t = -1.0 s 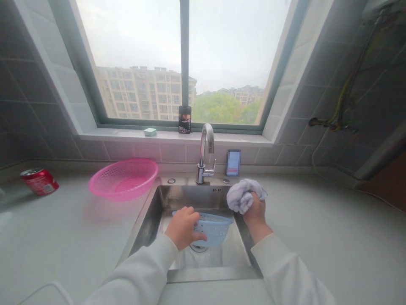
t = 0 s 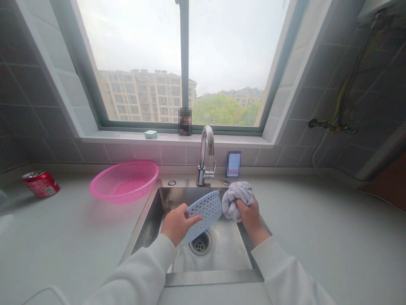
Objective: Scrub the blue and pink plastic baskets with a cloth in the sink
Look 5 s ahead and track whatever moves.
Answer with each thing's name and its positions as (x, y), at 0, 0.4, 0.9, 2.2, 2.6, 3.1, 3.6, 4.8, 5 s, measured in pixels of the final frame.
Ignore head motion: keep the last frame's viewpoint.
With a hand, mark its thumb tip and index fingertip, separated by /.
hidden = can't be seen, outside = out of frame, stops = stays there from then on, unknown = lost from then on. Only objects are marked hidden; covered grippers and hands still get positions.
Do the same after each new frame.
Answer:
pale lavender cloth: (237, 201) (217, 208) (218, 207) (216, 214) (219, 212) (217, 216) (219, 214) (226, 213) (226, 212)
right hand: (236, 199)/(235, 193) (218, 213)/(213, 203) (220, 213)/(214, 205) (217, 217)/(214, 217) (219, 214)/(215, 212) (217, 217)/(214, 215) (219, 215)/(215, 210) (224, 210)/(218, 204) (225, 210)/(220, 205)

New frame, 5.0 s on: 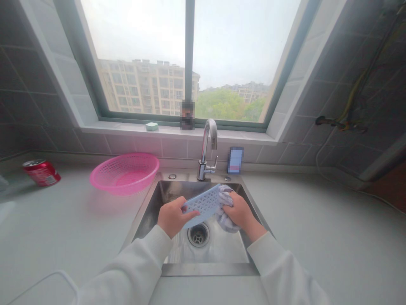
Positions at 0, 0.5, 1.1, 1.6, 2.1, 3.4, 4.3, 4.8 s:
pale lavender cloth: (226, 208) (226, 208) (212, 212) (212, 213) (211, 212) (235, 207) (237, 206) (233, 204)
left hand: (196, 210)/(184, 212) (197, 209)/(184, 211) (197, 210)/(186, 211) (198, 213)/(187, 213) (200, 215)/(188, 213) (175, 193)/(169, 208) (194, 211)/(185, 219) (197, 211)/(191, 218)
right hand: (226, 205)/(220, 200) (227, 205)/(222, 201) (217, 214)/(215, 216) (216, 215)/(214, 217) (214, 216)/(213, 218) (234, 200)/(230, 199) (238, 197)/(234, 197) (232, 197)/(230, 196)

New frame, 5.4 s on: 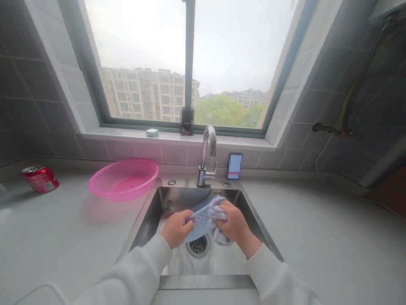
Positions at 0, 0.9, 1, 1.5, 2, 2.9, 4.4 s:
blue plastic basket: (200, 222) (196, 222) (194, 218) (194, 226) (192, 228) (198, 232) (199, 228)
pale lavender cloth: (218, 220) (205, 225) (215, 219) (206, 232) (204, 234) (220, 217) (214, 219)
left hand: (193, 220)/(194, 225) (197, 226)/(199, 228) (198, 229)/(204, 225) (201, 225)/(207, 219) (200, 221)/(207, 219) (195, 245)/(211, 223) (194, 215)/(201, 225)
right hand: (219, 219)/(218, 221) (210, 229)/(210, 231) (217, 220)/(216, 222) (208, 232)/(206, 232) (207, 236)/(205, 236) (219, 218)/(216, 220) (215, 222)/(215, 224)

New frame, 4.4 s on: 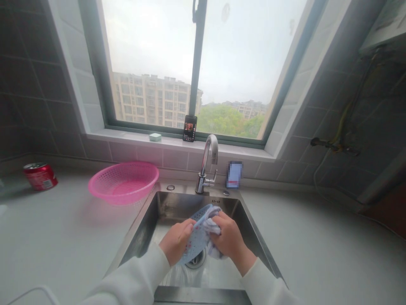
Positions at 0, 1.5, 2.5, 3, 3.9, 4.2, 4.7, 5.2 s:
left hand: (193, 223)/(199, 233) (196, 234)/(205, 223) (196, 224)/(201, 219) (192, 221)/(194, 210) (195, 229)/(201, 218) (194, 225)/(201, 220) (192, 239)/(205, 219) (191, 223)/(196, 216)
right hand: (213, 232)/(213, 234) (218, 225)/(217, 229) (214, 233)/(214, 237) (217, 229)/(217, 232) (216, 230)/(216, 234) (215, 230)/(215, 232) (215, 229)/(214, 231) (219, 223)/(214, 220)

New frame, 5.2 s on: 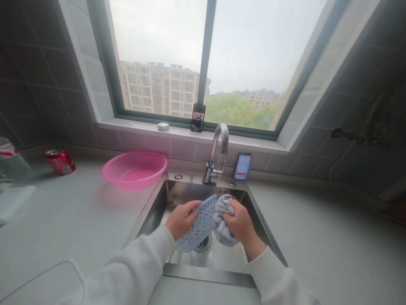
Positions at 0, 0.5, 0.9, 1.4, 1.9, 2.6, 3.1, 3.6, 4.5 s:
pale lavender cloth: (224, 219) (215, 221) (231, 218) (222, 218) (225, 217) (225, 218) (219, 220) (225, 219) (224, 218)
left hand: (198, 212)/(203, 205) (197, 208)/(202, 213) (199, 217)/(208, 212) (199, 212)/(206, 213) (199, 225)/(210, 206) (197, 217)/(205, 215) (200, 216)/(208, 213) (199, 220)/(208, 213) (195, 223)/(207, 211)
right hand: (226, 213)/(222, 211) (218, 222)/(213, 220) (231, 209)/(225, 206) (222, 215)/(218, 214) (225, 212)/(221, 213) (224, 213)/(221, 214) (220, 217)/(217, 218) (225, 212)/(220, 211) (224, 214)/(220, 216)

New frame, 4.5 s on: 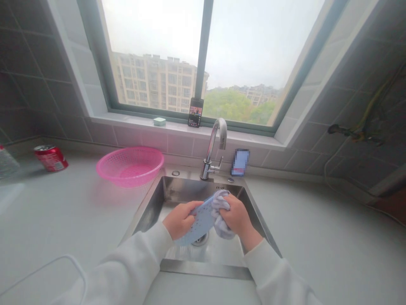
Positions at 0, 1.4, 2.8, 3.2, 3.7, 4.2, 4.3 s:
pale lavender cloth: (221, 213) (218, 217) (221, 213) (223, 213) (224, 211) (209, 220) (216, 215)
left hand: (193, 218)/(205, 206) (198, 209)/(199, 211) (198, 214)/(206, 211) (200, 214)/(206, 212) (199, 222)/(212, 210) (201, 207)/(201, 218) (201, 207)/(203, 217)
right hand: (222, 209)/(217, 211) (219, 213)/(216, 216) (221, 210)/(220, 214) (222, 208)/(220, 211) (224, 206)/(222, 209) (212, 221)/(210, 223) (219, 213)/(216, 216)

